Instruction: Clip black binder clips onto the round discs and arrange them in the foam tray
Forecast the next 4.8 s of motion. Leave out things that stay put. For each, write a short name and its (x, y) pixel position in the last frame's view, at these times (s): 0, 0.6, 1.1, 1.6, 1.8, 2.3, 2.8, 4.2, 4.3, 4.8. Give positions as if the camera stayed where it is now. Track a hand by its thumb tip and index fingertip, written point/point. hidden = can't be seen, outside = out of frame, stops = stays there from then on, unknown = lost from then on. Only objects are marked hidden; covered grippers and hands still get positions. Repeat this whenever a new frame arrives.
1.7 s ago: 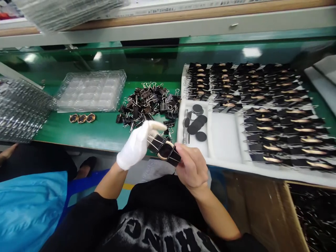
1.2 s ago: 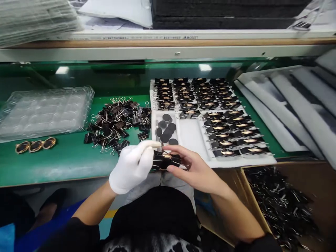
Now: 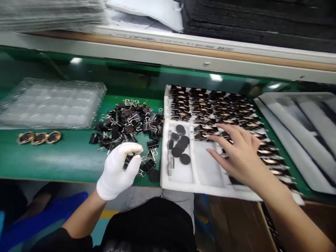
round gold watch case: (54, 137) (51, 141) (59, 136) (163, 136) (173, 140) (170, 139) (180, 143) (184, 156) (185, 147) (187, 147)
round black pad: (185, 159) (186, 163) (182, 159) (180, 137) (177, 139) (171, 138) (183, 144) (184, 157) (187, 147) (188, 148)
black binder clip: hidden hidden hidden hidden hidden hidden hidden (164, 146) (165, 145) (174, 149)
left hand: (136, 155)/(140, 149) (58, 144)/(45, 133) (70, 142)/(53, 124) (167, 141)/(170, 123) (181, 145)/(182, 129) (166, 137)/(159, 134) (154, 153)/(143, 153) (166, 159)/(137, 147) (165, 153)/(136, 145) (167, 157)/(145, 152)
right hand: (209, 147)/(208, 139) (186, 167)/(183, 160) (183, 163)/(178, 152) (179, 138)/(178, 132) (178, 141)/(182, 134) (172, 139)/(173, 133) (182, 143)/(183, 137) (181, 153)/(182, 146) (184, 147)/(184, 141) (187, 146)/(181, 141)

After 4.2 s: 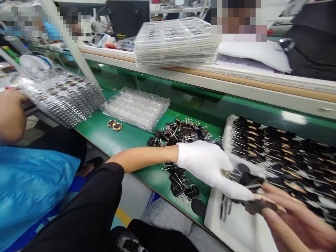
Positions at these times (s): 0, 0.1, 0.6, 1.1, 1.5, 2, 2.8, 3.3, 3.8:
round gold watch case: (262, 205) (273, 197) (278, 198) (281, 172) (280, 175) (307, 185) (256, 201) (268, 189) (255, 196)
round black pad: (260, 206) (274, 198) (279, 199) (282, 175) (282, 177) (309, 188) (256, 202) (269, 191) (256, 199)
black binder clip: (250, 182) (251, 182) (254, 191) (255, 173) (260, 174) (295, 198) (253, 214) (264, 201) (251, 203)
black binder clip: hidden hidden hidden hidden hidden hidden (249, 179) (248, 166) (246, 178)
left hand: (248, 199)/(210, 168) (247, 191)/(208, 165) (241, 195)/(212, 175) (245, 184)/(214, 170) (248, 185)/(216, 172) (215, 176)/(202, 163) (256, 194)/(211, 164) (245, 163)/(215, 158) (235, 179)/(211, 164)
right hand: (262, 200)/(261, 192) (273, 196)/(270, 188) (279, 197)/(265, 185) (286, 174)/(278, 169) (285, 177)/(275, 170) (319, 183)/(297, 181) (250, 200)/(245, 189) (268, 194)/(262, 181) (252, 198)/(244, 190)

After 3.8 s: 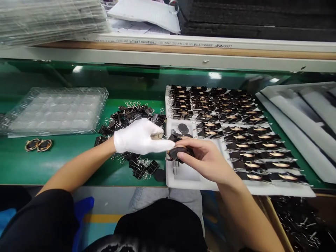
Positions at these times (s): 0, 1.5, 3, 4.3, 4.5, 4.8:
round gold watch case: (178, 151) (198, 148) (184, 138) (216, 139) (213, 139) (214, 142)
round black pad: (179, 153) (198, 149) hidden hidden hidden hidden
black binder clip: (177, 157) (209, 148) hidden (224, 140) (222, 139) (223, 143)
black binder clip: (174, 139) (183, 153) (176, 136) (208, 139) (207, 137) (207, 141)
left hand: (168, 144)/(149, 141) (174, 156)/(153, 153) (179, 130)/(166, 153) (212, 144)/(200, 137) (212, 142)/(200, 136) (208, 142)/(198, 134)
right hand: (177, 153)/(172, 150) (192, 155)/(192, 154) (187, 139)/(183, 134) (227, 172)/(234, 167) (217, 172)/(218, 167) (214, 170)/(212, 163)

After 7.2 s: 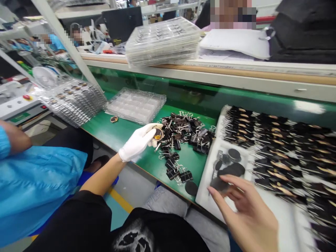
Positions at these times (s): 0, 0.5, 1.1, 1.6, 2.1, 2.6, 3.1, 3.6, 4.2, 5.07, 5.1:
round gold watch case: (158, 134) (224, 167) (234, 187) (244, 191) (242, 207) (248, 206) (244, 190) (271, 191) (238, 193) (251, 192) (253, 189)
round black pad: (219, 184) (231, 178) (235, 190) (245, 193) (249, 212) (254, 211) (246, 192) (272, 193) (241, 197) (253, 195) (255, 192)
black binder clip: hidden hidden hidden (192, 147) (236, 186) (231, 185) (227, 184) (249, 184) (221, 196) (235, 195) (236, 194)
black binder clip: hidden hidden hidden hidden hidden hidden hidden hidden (224, 167) (221, 175) (217, 170)
left hand: (157, 129)/(162, 126) (217, 165)/(228, 161) (197, 147)/(184, 149) (191, 137)/(178, 140) (231, 191)/(203, 174) (224, 188)/(200, 177) (217, 184)/(195, 176) (205, 162)/(183, 159) (223, 159)/(199, 164) (218, 183)/(189, 171) (216, 177)/(189, 169)
right hand: (212, 188)/(220, 178) (229, 182)/(233, 175) (231, 191)/(234, 186) (241, 194)/(240, 188) (237, 208)/(238, 199) (243, 211)/(247, 201) (238, 193)/(243, 185) (264, 189)/(263, 181) (232, 191)/(226, 187) (244, 190)/(236, 184) (248, 187)/(239, 181)

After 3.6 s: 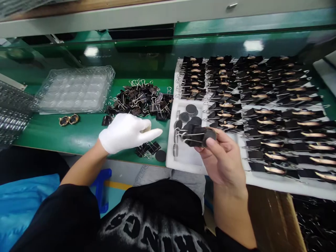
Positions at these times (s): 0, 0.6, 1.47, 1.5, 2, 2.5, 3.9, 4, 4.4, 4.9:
round gold watch case: (208, 137) (186, 150) (195, 144) (196, 141) (187, 153) (189, 145) (227, 137) (227, 133) (227, 136) (227, 136)
round black pad: (209, 138) (187, 153) (195, 146) (197, 143) (188, 155) hidden hidden hidden hidden hidden
black binder clip: (196, 137) (176, 158) (186, 152) (187, 150) (200, 155) hidden (239, 139) (239, 133) (238, 137) (238, 137)
black binder clip: hidden (170, 131) (170, 140) (166, 136) (174, 150) (177, 140) (212, 135) (213, 132) (215, 135) (215, 135)
left hand: (158, 132)/(139, 137) (164, 124)/(147, 138) (167, 149)/(141, 149) (164, 144)/(139, 147) (167, 155)/(142, 150) (173, 131)/(165, 147) (215, 140)/(205, 129) (218, 138)/(205, 127) (220, 137)/(207, 127) (161, 125)/(164, 114)
right hand: (204, 138)/(204, 130) (181, 150)/(177, 149) (190, 145)/(184, 142) (192, 141)/(186, 138) (179, 159)/(181, 160) (189, 145)/(179, 143) (260, 167)/(285, 162) (257, 170)/(268, 168) (232, 168)/(230, 164) (204, 163)/(203, 155)

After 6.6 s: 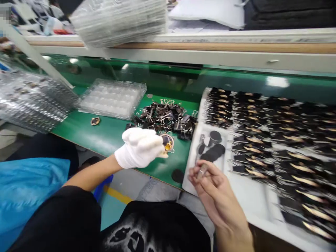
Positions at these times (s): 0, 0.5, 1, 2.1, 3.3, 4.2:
round gold watch case: hidden (221, 163) (218, 159) (217, 153) (206, 167) (193, 171)
round black pad: (202, 172) (231, 173) (230, 169) (215, 155) (205, 169) (192, 174)
black binder clip: hidden hidden hidden hidden (180, 122) (194, 145)
right hand: (200, 175)/(200, 163) (221, 172)/(222, 170) (220, 164)/(226, 164) (214, 159)/(224, 147) (206, 168)/(202, 164) (193, 170)/(190, 165)

